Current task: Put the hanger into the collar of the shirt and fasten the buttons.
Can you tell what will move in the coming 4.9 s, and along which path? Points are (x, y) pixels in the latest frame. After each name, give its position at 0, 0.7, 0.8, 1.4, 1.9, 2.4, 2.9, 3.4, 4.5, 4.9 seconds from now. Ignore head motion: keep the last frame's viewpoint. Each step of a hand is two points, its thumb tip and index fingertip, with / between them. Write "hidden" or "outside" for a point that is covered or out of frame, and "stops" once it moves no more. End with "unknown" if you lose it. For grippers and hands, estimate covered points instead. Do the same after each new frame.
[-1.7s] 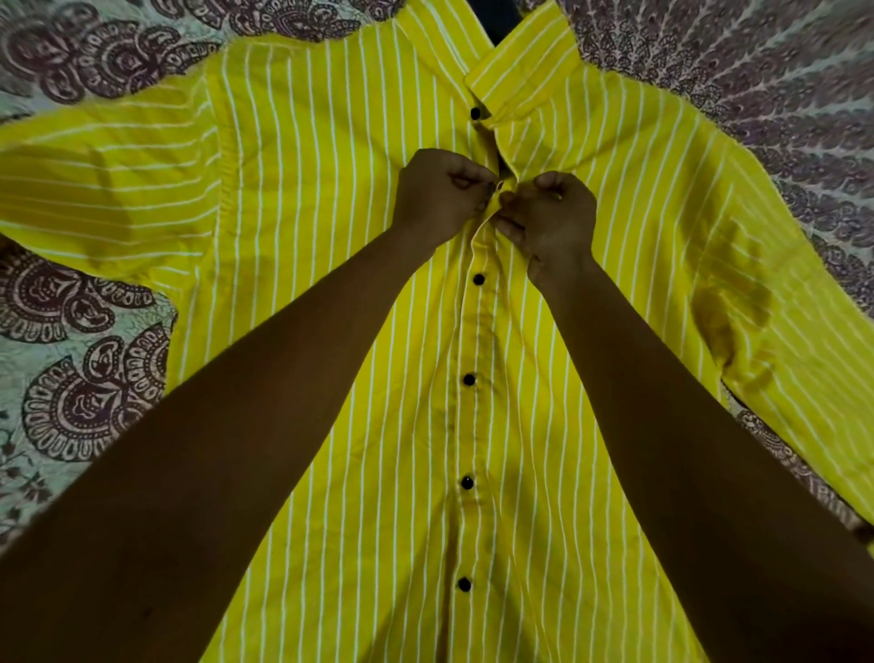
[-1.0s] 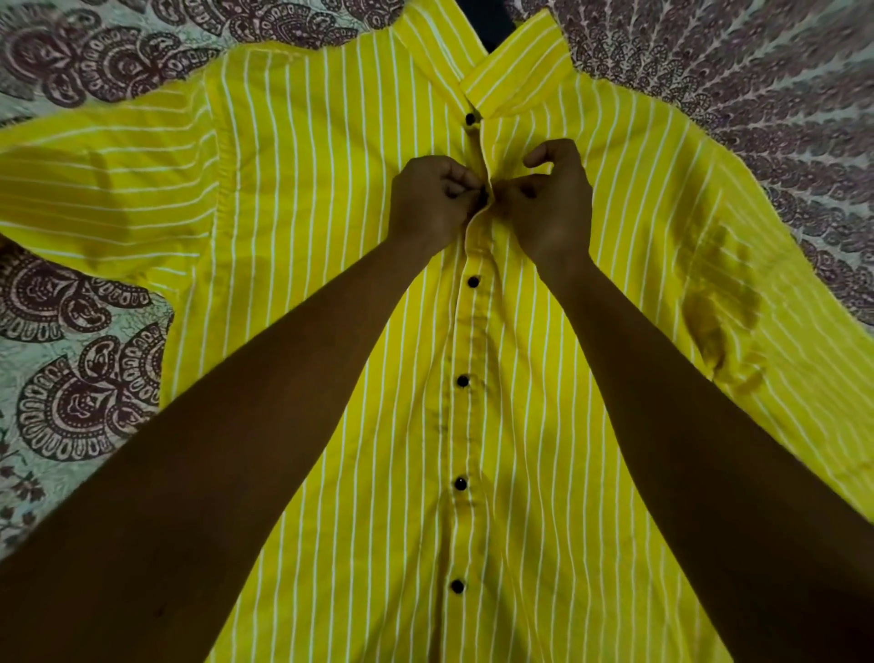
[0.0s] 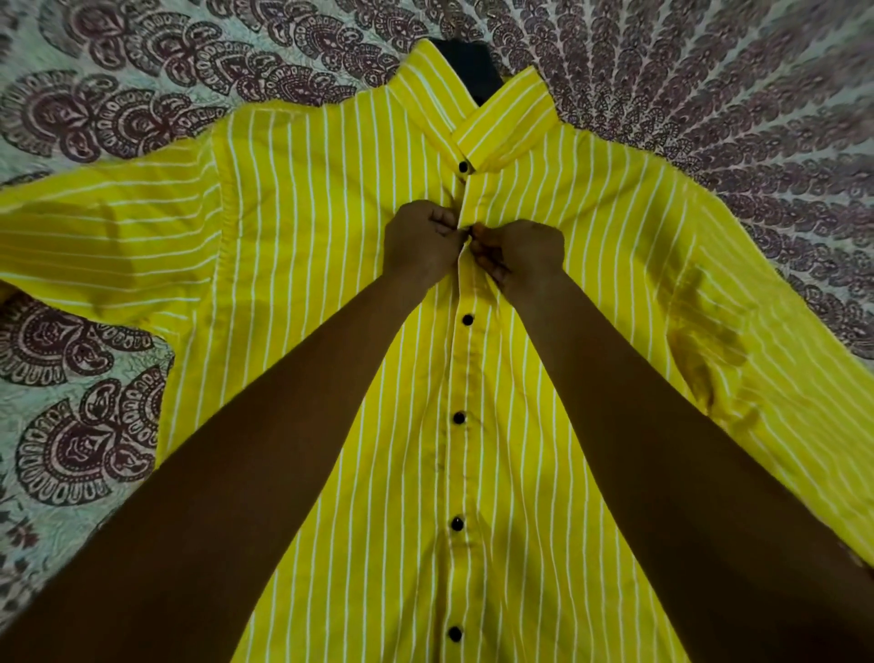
left hand: (466, 231)/(455, 226) (441, 157)/(441, 148) (449, 157)/(459, 148) (477, 151)/(478, 148) (467, 163)/(489, 151) (469, 159)/(475, 148) (467, 155)/(480, 141) (472, 169)/(473, 156) (469, 170)/(468, 153) (477, 144)/(460, 150)
right hand: (479, 235)/(488, 230) (500, 157)/(503, 150) (462, 166)/(486, 165) (507, 166)/(514, 156) (494, 155)/(500, 154) (491, 152)/(523, 151) (479, 164)/(507, 150) (492, 169)/(516, 144) (493, 153)/(510, 130) (471, 155)/(501, 129)

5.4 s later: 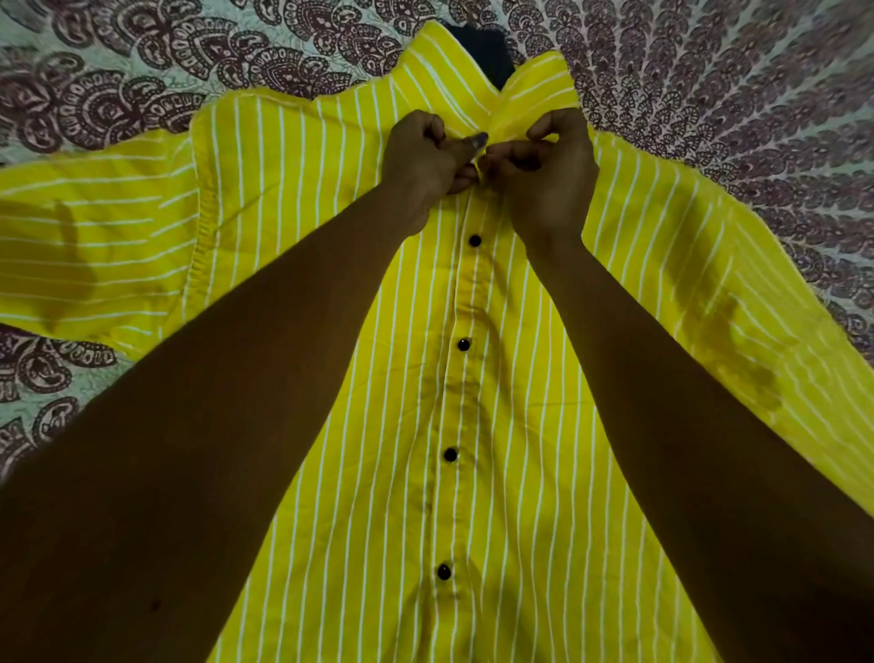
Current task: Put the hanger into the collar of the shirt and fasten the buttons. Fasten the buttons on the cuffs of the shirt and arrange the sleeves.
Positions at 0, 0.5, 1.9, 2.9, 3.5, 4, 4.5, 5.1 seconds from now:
yellow striped shirt: (452, 429) (451, 429) (452, 428) (453, 419) (466, 459) (466, 459) (482, 450) (526, 453)
left hand: (480, 143)/(440, 139) (482, 161)/(446, 142) (468, 163)/(448, 144) (378, 232)/(390, 202) (630, 333)/(632, 270) (760, 458)/(759, 397) (717, 447)/(727, 400) (763, 429)/(772, 403)
right hand: (486, 169)/(532, 139) (487, 177)/(535, 144) (484, 157)/(499, 168) (518, 210)/(527, 208) (668, 339)/(694, 279) outside outside outside

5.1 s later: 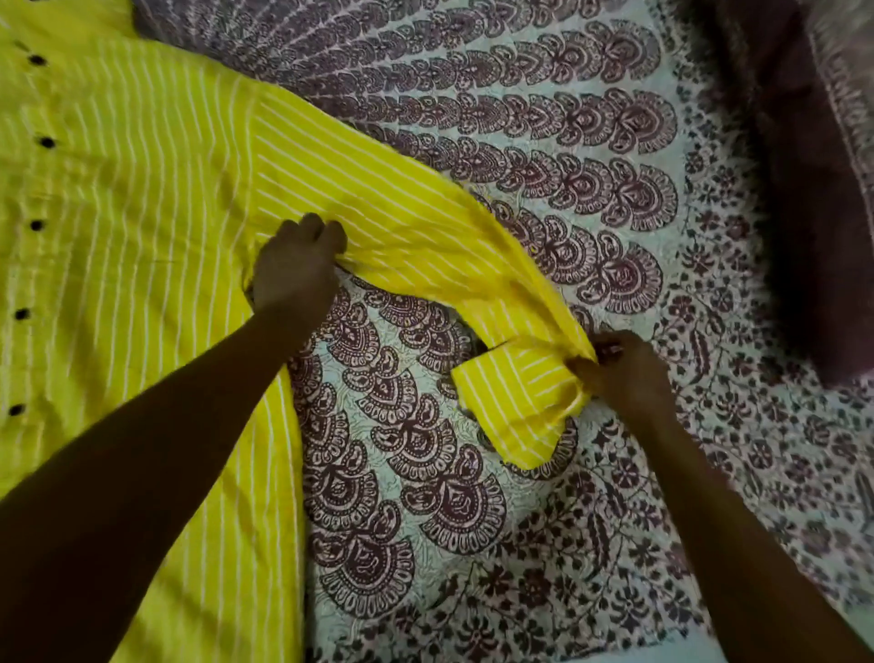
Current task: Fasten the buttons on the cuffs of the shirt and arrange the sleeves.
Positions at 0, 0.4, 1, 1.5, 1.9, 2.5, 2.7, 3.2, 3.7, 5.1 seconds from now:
yellow striped shirt: (96, 308) (133, 287) (223, 305) (252, 346) (169, 352) (141, 366) (137, 363) (124, 367) (132, 365) (174, 348)
left hand: (318, 265)/(329, 245) (449, 368)/(484, 350) (531, 400)/(579, 371) (588, 336)/(579, 330) (502, 329)/(460, 331) (497, 300)/(471, 280) (486, 306)/(461, 294) (470, 318)/(455, 311) (501, 283)/(487, 286) (573, 270)/(541, 280)
right hand: (567, 362)/(588, 346) (583, 370)/(635, 359) (667, 401)/(675, 399) (713, 323)/(694, 303) (575, 316)/(560, 297) (495, 295)/(489, 297) (495, 295)/(502, 305) (481, 300)/(485, 285) (503, 276)/(509, 258) (551, 268)/(561, 259)

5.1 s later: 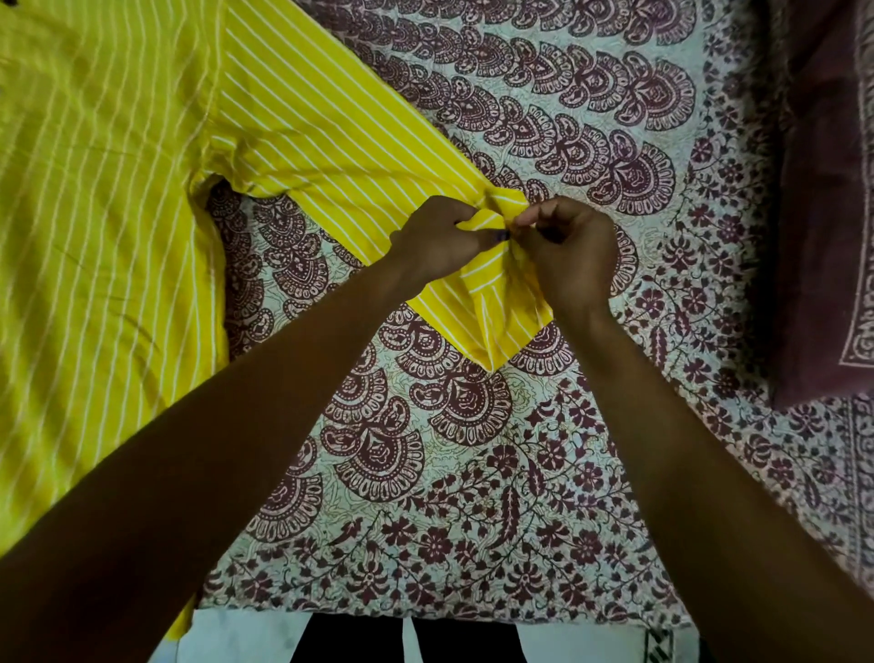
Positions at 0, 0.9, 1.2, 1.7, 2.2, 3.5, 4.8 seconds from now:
yellow striped shirt: (102, 239) (102, 225) (103, 223) (110, 220) (115, 217) (122, 230) (125, 224)
left hand: (527, 231)/(502, 241) (498, 213)/(475, 233) (493, 218)/(474, 229) (499, 201)/(499, 198) (493, 204)/(499, 204) (498, 207)/(500, 212) (504, 192)/(511, 194)
right hand: (514, 230)/(521, 220) (487, 234)/(511, 208) (485, 227)/(505, 207) (500, 212)/(531, 195) (513, 209)/(546, 193) (510, 218)/(505, 213) (519, 196)/(515, 193)

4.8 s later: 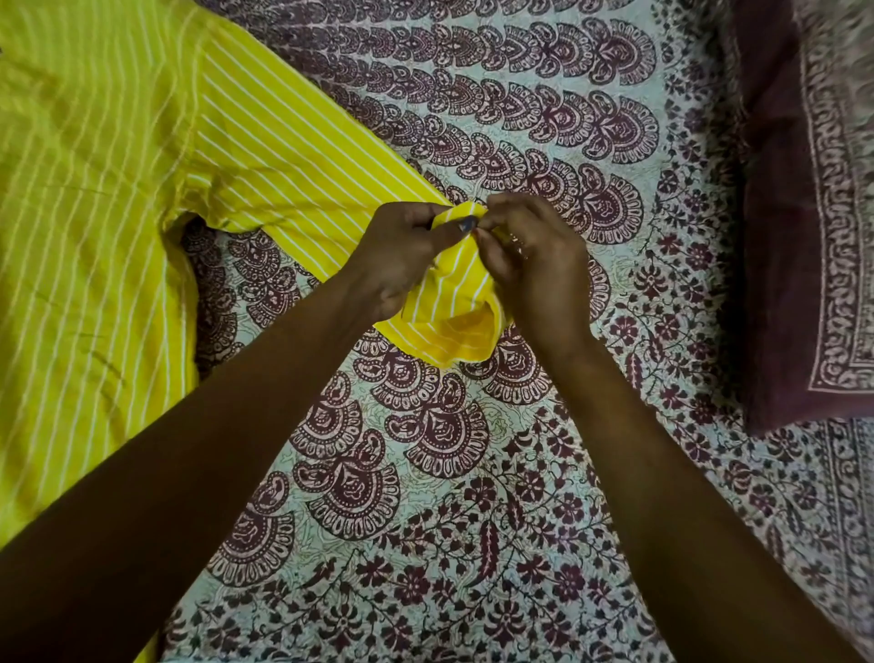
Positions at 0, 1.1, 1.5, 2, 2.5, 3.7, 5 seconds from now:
yellow striped shirt: (85, 267) (87, 264) (79, 266) (73, 270) (58, 277) (71, 313) (22, 319)
left hand: (471, 227)/(476, 229) (478, 216)/(479, 219) (476, 210)/(475, 204) (457, 205)/(463, 205) (465, 213)/(476, 227) (562, 327)/(568, 330) (472, 376)/(442, 307)
right hand: (484, 231)/(482, 228) (487, 216)/(483, 219) (480, 215)/(482, 196) (466, 218)/(466, 203) (475, 222)/(476, 207) (591, 262)/(563, 277) (526, 372)/(564, 317)

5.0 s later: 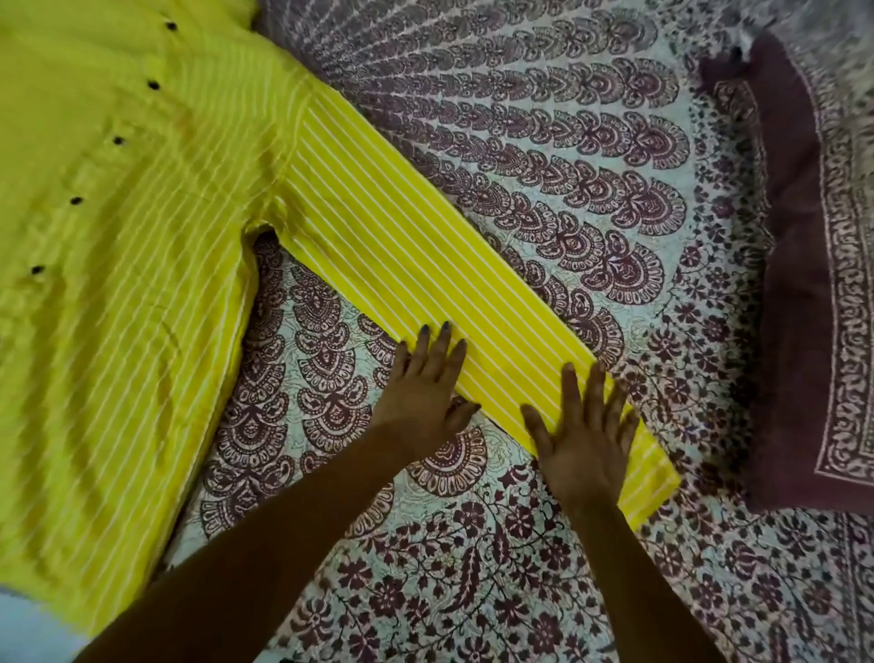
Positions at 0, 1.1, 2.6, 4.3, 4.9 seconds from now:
yellow striped shirt: (123, 280) outside outside outside outside
left hand: (478, 399)/(461, 334) outside outside outside outside
right hand: (530, 407)/(575, 363) outside outside outside outside

